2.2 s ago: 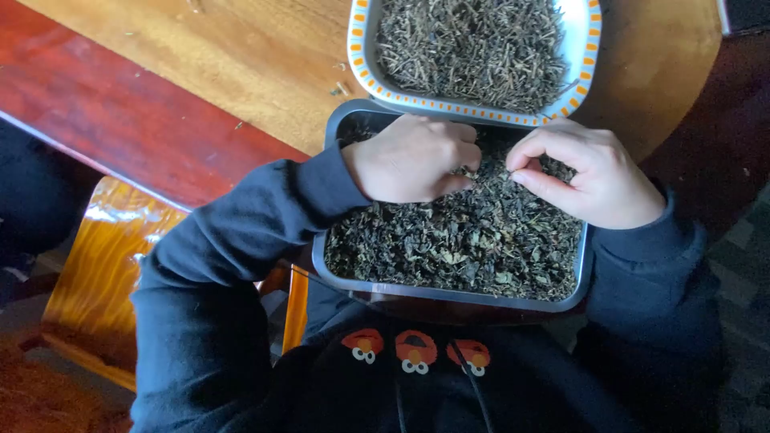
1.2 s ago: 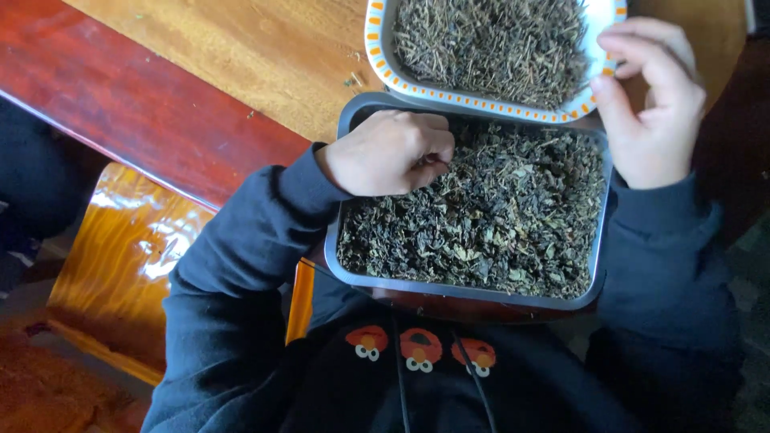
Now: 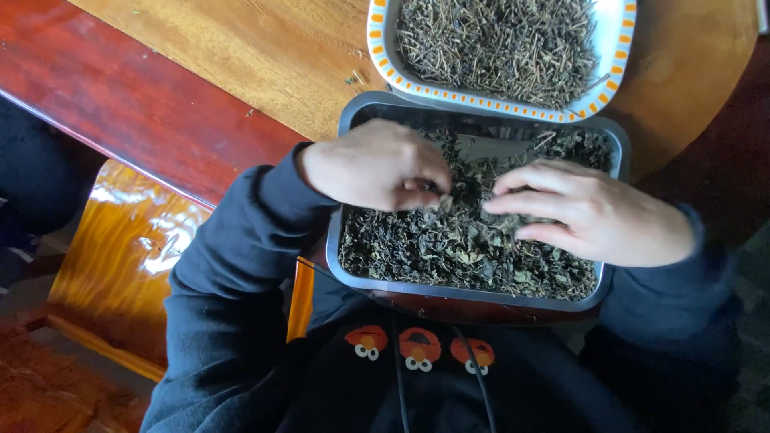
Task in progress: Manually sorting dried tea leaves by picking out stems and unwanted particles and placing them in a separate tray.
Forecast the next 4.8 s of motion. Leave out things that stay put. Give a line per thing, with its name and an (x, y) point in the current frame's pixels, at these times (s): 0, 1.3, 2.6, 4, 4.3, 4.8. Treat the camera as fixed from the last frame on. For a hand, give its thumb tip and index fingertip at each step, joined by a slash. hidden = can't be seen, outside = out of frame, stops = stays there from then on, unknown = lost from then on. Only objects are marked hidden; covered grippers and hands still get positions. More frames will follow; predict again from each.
left hand: (437, 204)/(447, 202) (437, 144)/(426, 145) (445, 229)/(448, 217) (448, 213)/(449, 213) (454, 201)/(452, 205) (450, 197)/(452, 204)
right hand: (518, 236)/(491, 207) (498, 216)/(497, 211) (487, 214)/(481, 199) (494, 236)/(489, 216) (479, 234)/(477, 230) (486, 221)/(480, 219)

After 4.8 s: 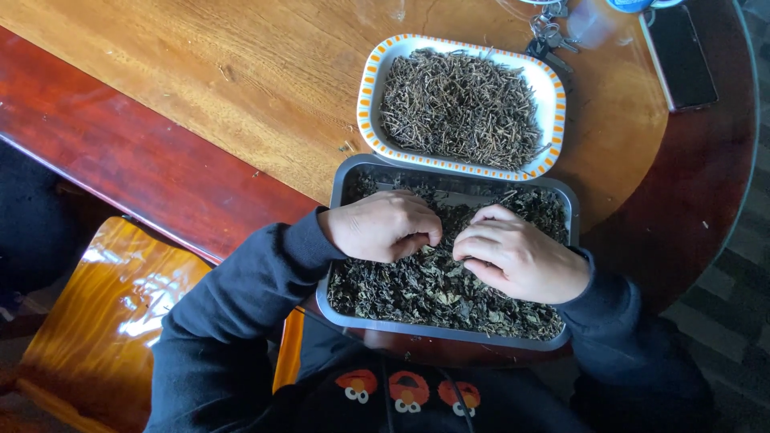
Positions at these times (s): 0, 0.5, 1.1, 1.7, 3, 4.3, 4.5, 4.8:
left hand: (429, 242)/(432, 248) (426, 239)/(432, 249) (431, 237)/(435, 242) (431, 236)/(438, 240) (432, 231)/(440, 241) (433, 206)/(453, 202) stops
right hand: (462, 262)/(456, 260) (466, 260)/(455, 262) (452, 263)/(454, 214) (477, 260)/(468, 248) (470, 252)/(466, 227) (464, 220)/(459, 216) stops

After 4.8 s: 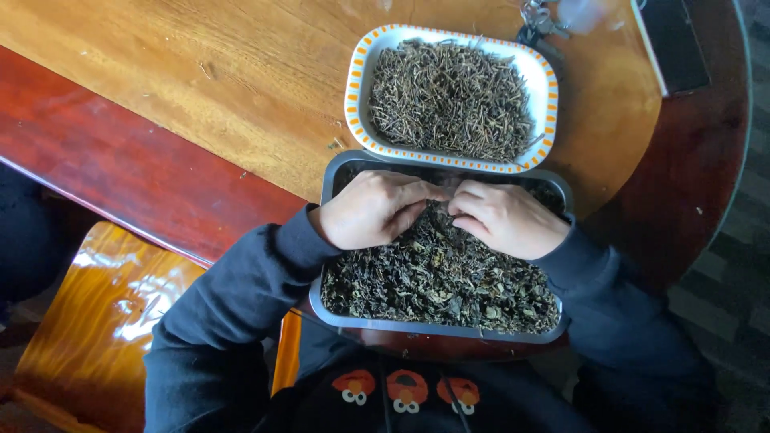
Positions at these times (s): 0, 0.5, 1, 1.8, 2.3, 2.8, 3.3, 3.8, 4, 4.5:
left hand: (426, 204)/(444, 198) (423, 201)/(443, 196) (422, 198)/(438, 198) (386, 215)/(382, 193) (394, 223)/(403, 199) (416, 248)/(426, 237) (410, 205)/(427, 202) (412, 211)/(427, 213) (422, 208)/(436, 206) (443, 257)/(452, 218)
right hand: (456, 218)/(453, 212) (462, 210)/(459, 213) (529, 152)/(523, 128) (474, 220)/(458, 203) (444, 237)/(431, 192) (469, 243)/(461, 235) (460, 206)/(454, 202) (462, 204)/(466, 204) (463, 207)/(468, 208) (487, 205)/(487, 205)

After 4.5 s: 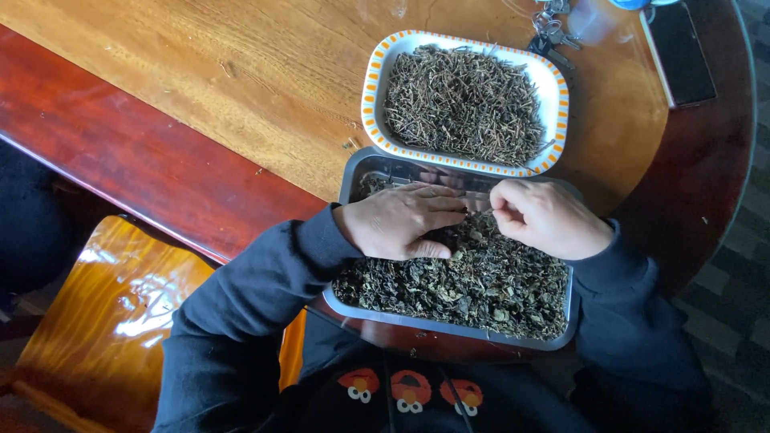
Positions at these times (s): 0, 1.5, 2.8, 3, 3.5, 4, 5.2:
left hand: (458, 257)/(465, 220) (444, 251)/(442, 227) (414, 237)/(408, 235) (416, 210)/(415, 212) (409, 194)/(408, 198) (414, 199)/(407, 200) (442, 279)/(458, 237)
right hand: (499, 209)/(499, 209) (522, 196)/(514, 180) (514, 237)/(506, 230) (491, 215)/(485, 211) (475, 231)/(473, 222) (480, 225)/(479, 224) (491, 216)/(481, 218)

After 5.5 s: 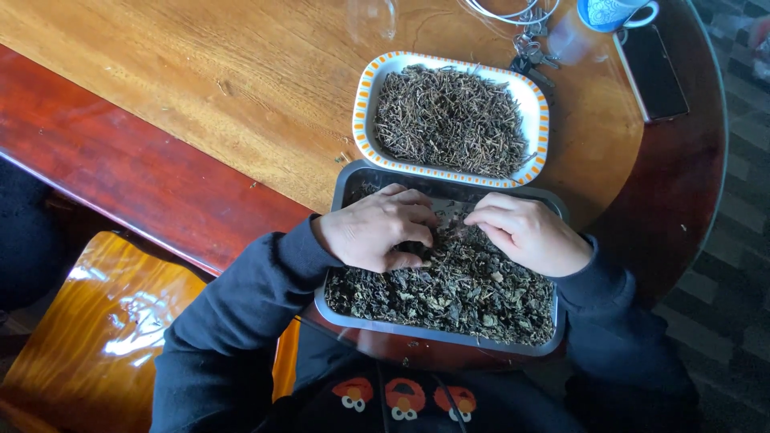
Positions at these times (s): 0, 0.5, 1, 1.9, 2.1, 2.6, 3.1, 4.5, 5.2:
left hand: (424, 267)/(427, 249) (419, 251)/(419, 240) (421, 242)/(421, 235) (402, 223)/(415, 220) (402, 216)/(413, 214) (421, 250)/(425, 238) (409, 235)/(410, 234) (424, 245)/(434, 226) (436, 287)/(427, 262)
right hand: (480, 223)/(470, 225) (511, 176)/(498, 165) (469, 242)/(454, 234) (490, 250)/(491, 248) (488, 264)/(476, 244) (486, 255)/(487, 239) (497, 247)/(499, 248) (492, 228)/(479, 207) (475, 237)/(474, 237)

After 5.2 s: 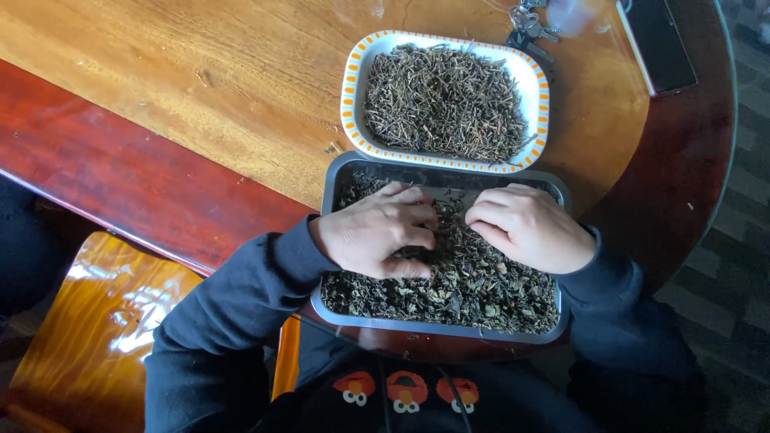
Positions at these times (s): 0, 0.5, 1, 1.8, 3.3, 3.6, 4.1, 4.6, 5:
left hand: (434, 280)/(425, 254) (440, 271)/(436, 252) (434, 252)/(429, 253) (441, 252)/(429, 201) (411, 241)/(414, 240) (416, 239)/(419, 237) (418, 237)/(419, 236) (444, 255)/(436, 238) (433, 234)/(419, 230)
right hand: (474, 226)/(473, 225) (441, 253)/(439, 250) (443, 252)/(443, 250) (483, 243)/(470, 216) (499, 232)/(495, 215) (475, 234)/(470, 226) (494, 214)/(494, 213) (456, 236)/(461, 236) (453, 239)/(456, 235)

